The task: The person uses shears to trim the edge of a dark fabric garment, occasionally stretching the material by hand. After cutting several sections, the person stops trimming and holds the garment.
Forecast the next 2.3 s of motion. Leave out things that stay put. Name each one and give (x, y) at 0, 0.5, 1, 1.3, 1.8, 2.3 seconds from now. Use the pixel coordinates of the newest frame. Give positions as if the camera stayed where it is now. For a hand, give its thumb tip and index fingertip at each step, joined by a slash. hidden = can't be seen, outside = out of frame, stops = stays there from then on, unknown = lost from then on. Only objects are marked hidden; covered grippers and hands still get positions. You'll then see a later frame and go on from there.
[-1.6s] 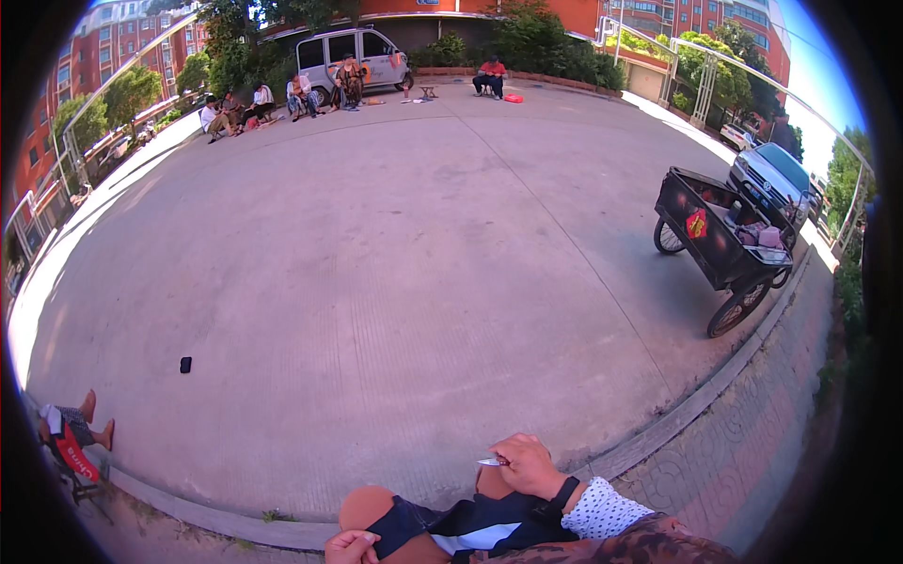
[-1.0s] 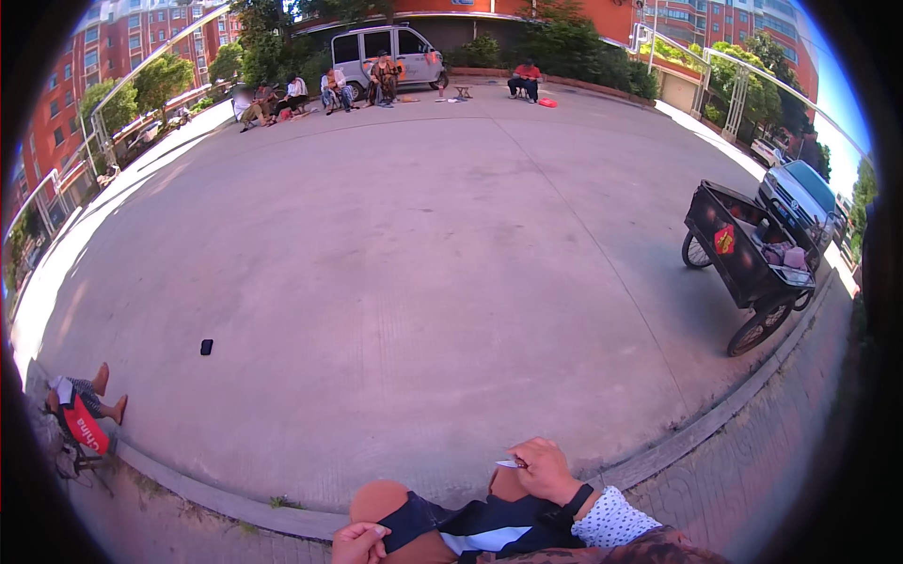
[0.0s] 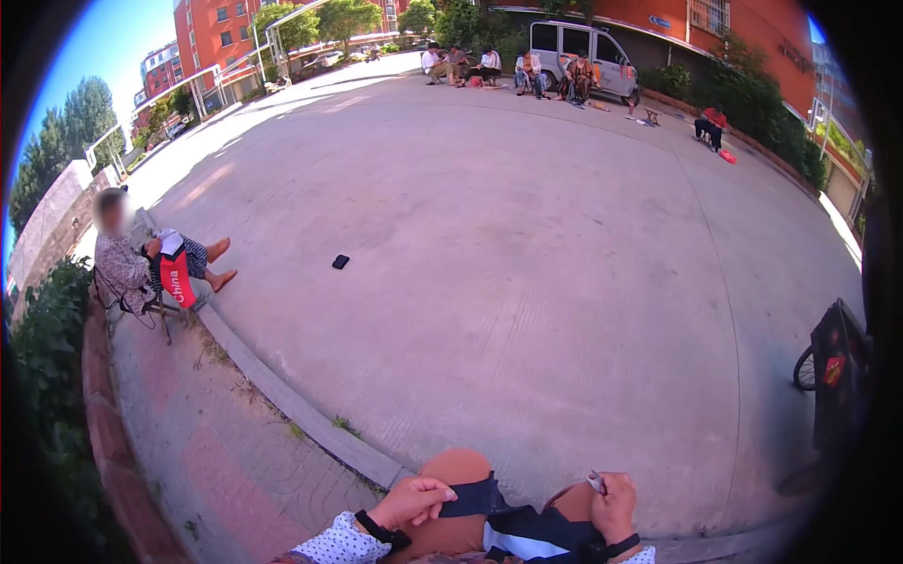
left hand: (448, 492)/(455, 499) (449, 491)/(453, 497) (455, 493)/(460, 501) (433, 494)/(436, 501) (445, 493)/(449, 500) (446, 490)/(452, 497)

